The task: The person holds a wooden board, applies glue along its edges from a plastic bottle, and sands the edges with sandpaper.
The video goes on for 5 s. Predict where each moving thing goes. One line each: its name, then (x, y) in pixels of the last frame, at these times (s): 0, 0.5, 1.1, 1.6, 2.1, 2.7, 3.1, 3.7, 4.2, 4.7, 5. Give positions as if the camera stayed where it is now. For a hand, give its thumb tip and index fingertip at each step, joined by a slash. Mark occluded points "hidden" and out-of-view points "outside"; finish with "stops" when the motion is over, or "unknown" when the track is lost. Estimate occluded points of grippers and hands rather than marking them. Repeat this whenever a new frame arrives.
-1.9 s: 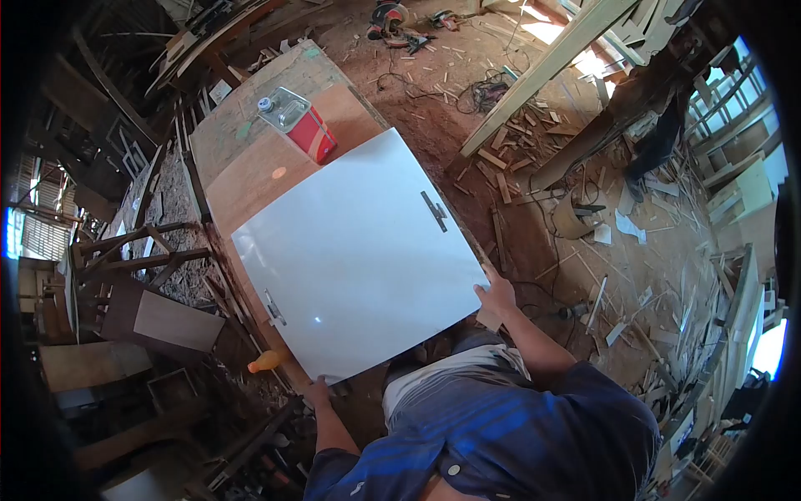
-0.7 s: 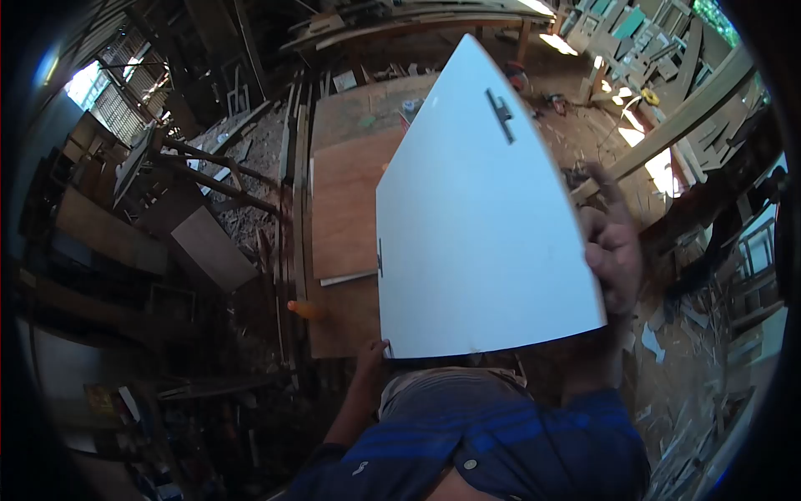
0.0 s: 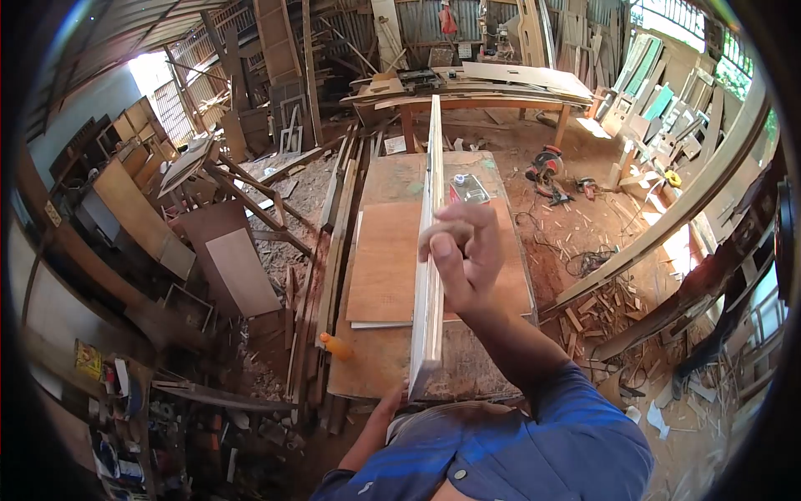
plywood board with one white face: (429, 276) (404, 268) (411, 263) (400, 263) (390, 269) (407, 257) (440, 240) (462, 249) (506, 210) (472, 212) (463, 219)
small grey and brown square sheet (sandpaper): hidden hidden (456, 345) hidden hidden (471, 272) (469, 156) (515, 159) (599, 195) (583, 206) (573, 204)
left hand: (402, 376)/(407, 380) (397, 323)/(382, 307) (395, 339)/(382, 322) (390, 346)/(379, 336) (386, 356)/(374, 345) (393, 356)/(379, 340) (426, 377)/(406, 359) (349, 388)/(305, 367) (332, 201)/(334, 200) (305, 158)/(317, 154) (308, 161)/(320, 157)
right hand: (437, 238)/(444, 208) (400, 203)/(417, 151) (431, 295)/(404, 215) (430, 277)/(387, 230) (419, 281)/(378, 234) (441, 236)/(411, 203) (464, 103)/(458, 105) (520, 113)/(519, 119) (617, 146)/(614, 157) (607, 148)/(611, 158) (605, 82)/(611, 85)

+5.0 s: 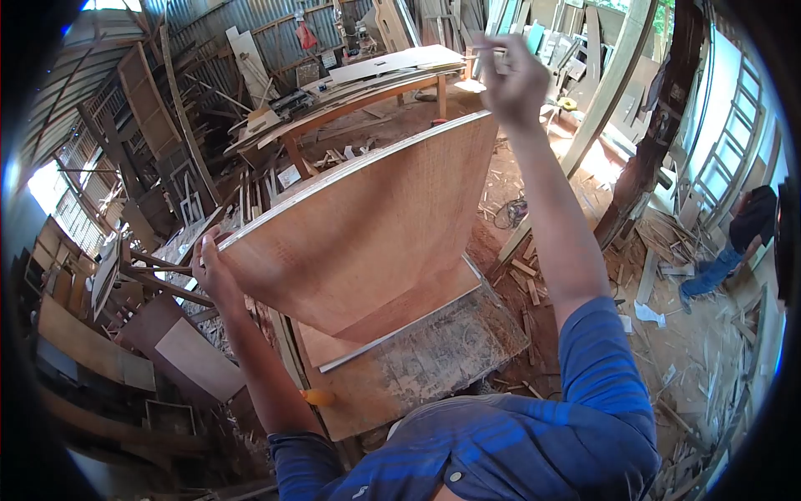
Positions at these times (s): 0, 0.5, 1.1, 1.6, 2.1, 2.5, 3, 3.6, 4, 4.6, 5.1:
plywood board with one white face: (376, 232) (365, 243) (328, 247) (321, 247) (339, 235) (360, 237) (354, 239) (316, 264) (300, 273) (316, 260) (339, 250)
orange plastic glue bottle: (319, 397) (319, 397) (319, 397) (316, 397) (269, 289) (343, 125) (368, 121) (272, 183) (248, 210) (317, 177) (406, 145)
small grey and brown square sheet (sandpaper): (480, 171) (458, 174) (425, 180) (409, 196) (410, 209) (395, 224) (400, 212) (329, 252) (309, 264) (372, 239) (449, 213)
left hand: (204, 238)/(214, 228) (204, 236)/(215, 229) (187, 314)/(187, 302) (330, 393)/(306, 391) (292, 292)/(279, 279) (347, 112)/(350, 111) (251, 235)/(206, 213) (244, 251)/(229, 240) stops
right hand: (476, 40)/(484, 41) (366, 116)/(403, 106) (360, 148)/(380, 142) (359, 147)/(361, 138) (364, 157)/(366, 123) (362, 180)/(383, 117) (400, 135)/(397, 125) (299, 179)/(305, 165) (260, 200)/(273, 186) (340, 169)/(346, 160) (434, 142)/(435, 136)

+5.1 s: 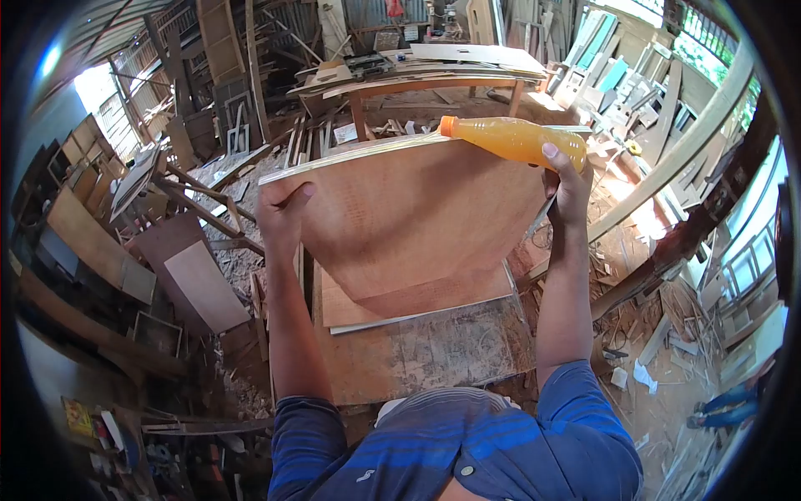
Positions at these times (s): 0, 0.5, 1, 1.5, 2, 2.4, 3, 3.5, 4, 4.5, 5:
plywood board with one white face: (413, 219) (432, 209) (448, 209) (451, 205) (451, 203) (454, 201) (446, 206) (442, 205) (447, 201) (441, 199) (433, 203)
orange plastic glue bottle: (517, 139) (586, 151) (621, 160) (634, 159) (623, 177) (659, 166) (601, 166) (621, 180) (580, 227) (549, 290) (518, 324)
small grey and brown square sheet (sandpaper): (539, 218) (602, 226) (624, 224) (637, 221) (634, 224) (632, 226) (577, 237) (572, 263) (551, 306) (535, 332) (510, 361)
left hand: (312, 187)/(295, 174) (305, 190)/(287, 172) (305, 186)/(289, 176) (305, 186)/(289, 178) (301, 187)/(287, 176) (302, 184)/(292, 179) (302, 181)/(288, 177) (298, 182)/(288, 175) (296, 176)/(281, 169) (292, 176)/(279, 168) (278, 184)/(263, 176)
right hand: (548, 147)/(546, 141) (613, 161)/(611, 156) (642, 170)/(640, 166) (652, 169)/(653, 166) (641, 185)/(643, 179) (671, 198)/(658, 184) (614, 202)/(597, 179) (625, 222)/(602, 189) (559, 257)/(564, 233) (526, 302)/(533, 290) (503, 332)/(514, 322)

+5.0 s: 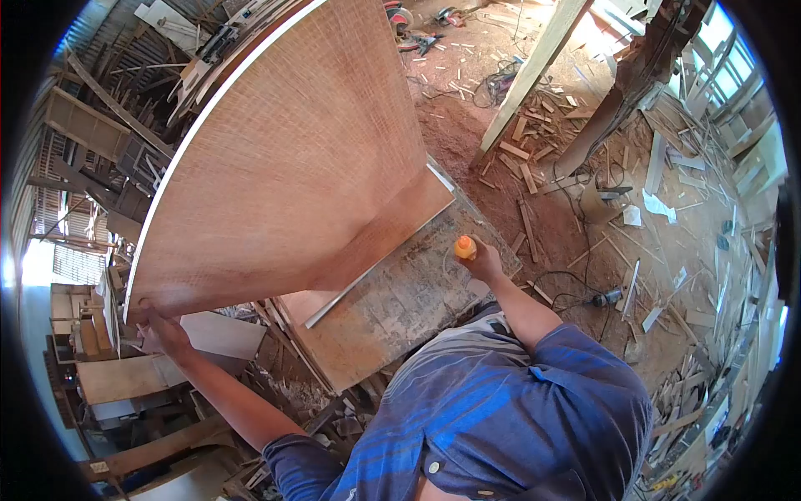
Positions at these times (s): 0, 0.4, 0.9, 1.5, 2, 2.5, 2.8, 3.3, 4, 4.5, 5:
plywood board with one white face: (290, 175) (283, 176) (278, 180) (298, 218) (302, 233) (303, 231) (302, 231) (302, 231) (296, 246) (285, 256) (269, 277)
small grey and brown square sheet (sandpaper): (478, 288) (502, 299) (513, 258) (427, 101) (411, 138) (427, 78) (460, 59) (482, 67) (358, 152) (319, 222) (261, 269)
left hand: (143, 303)/(138, 295) (143, 300)/(140, 291) (145, 299)/(135, 292) (175, 342)/(167, 333) (182, 359)/(172, 348) (183, 362)/(174, 346) (181, 367)/(172, 350) (183, 365)/(174, 351) (184, 365)/(177, 356) stops
right hand: (455, 258)/(465, 239) (488, 265)/(498, 268) (516, 260)/(519, 248) (458, 120)/(413, 87) (473, 149)/(387, 117) (495, 95)/(418, 59) (513, 77)/(442, 37) (536, 88)/(457, 42) (445, 146)/(341, 123) (397, 219)/(294, 200) (325, 276)/(236, 263)

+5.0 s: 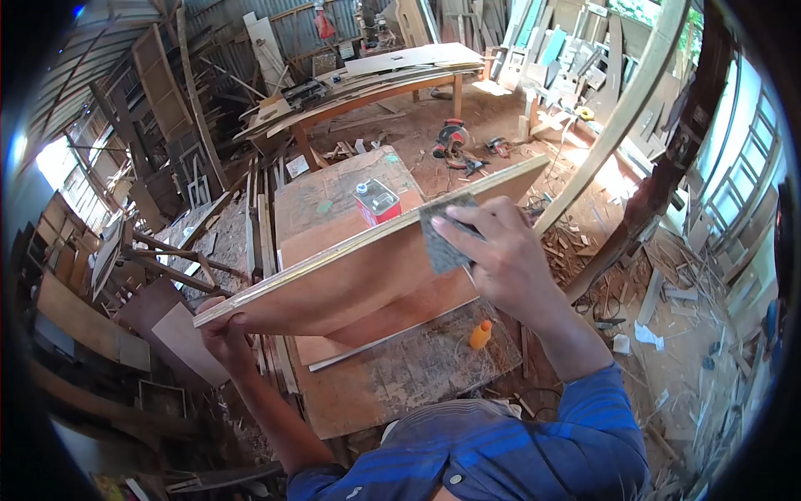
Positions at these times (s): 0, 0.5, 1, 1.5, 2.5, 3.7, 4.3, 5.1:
plywood board with one white face: (369, 278) (353, 285) (340, 289) (322, 298) (303, 288) (303, 302) (291, 312) (313, 305)
small grey and brown square sheet (sandpaper): (448, 234) (404, 246) (380, 277) (333, 284) (251, 338) (203, 370) (197, 388) (386, 263)
left hand: (240, 316)/(229, 310) (241, 316)/(230, 311) (241, 319)/(227, 309) (247, 316)/(232, 313) (248, 318)/(233, 310) (226, 324)/(221, 311) (197, 324)/(212, 319) (250, 322)/(229, 315)
right hand: (479, 250)/(443, 222) (439, 259)/(395, 233) (419, 296)/(374, 264) (375, 301)/(318, 274) (289, 354)/(242, 320) (232, 382)/(192, 354) (225, 394)/(186, 369) (387, 275)/(389, 255)

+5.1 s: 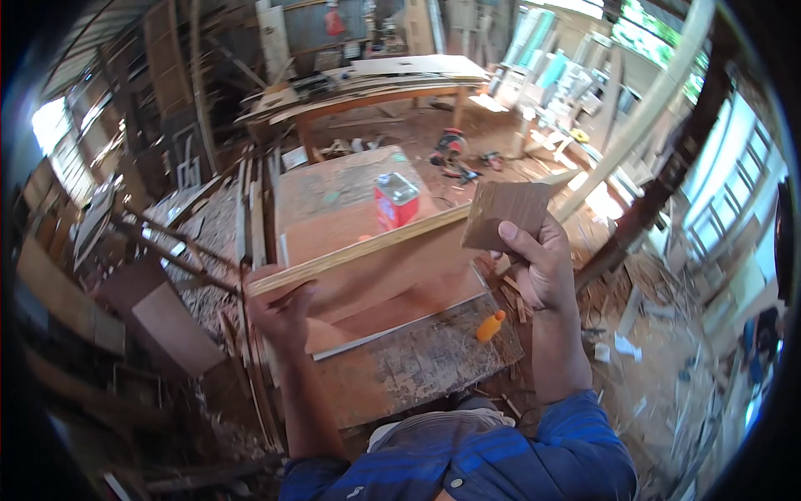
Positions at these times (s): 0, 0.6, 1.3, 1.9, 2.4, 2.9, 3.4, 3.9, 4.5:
plywood board with one white face: (390, 267) (449, 251) (455, 255) (452, 255) (452, 255) (448, 257) (445, 257) (437, 251) (398, 274)
small grey and brown square sheet (sandpaper): (506, 215) (594, 200) (600, 205) (583, 203) (578, 211) (552, 225) (545, 226) (573, 202) (282, 298)
left hand: (311, 285)/(288, 275) (290, 307)/(269, 290) (302, 304)/(273, 293) (299, 304)/(269, 290) (309, 305)/(278, 291) (305, 311)/(285, 298) (307, 306)/(290, 295) (314, 297)/(283, 282) (313, 290)/(284, 273)
right hand: (509, 224)/(505, 210) (592, 210)/(593, 188) (612, 215)/(598, 191) (597, 217)/(581, 192) (588, 228)/(576, 200) (569, 243)/(552, 213) (562, 248)/(544, 214) (580, 210)/(574, 191) (302, 281)/(278, 288)

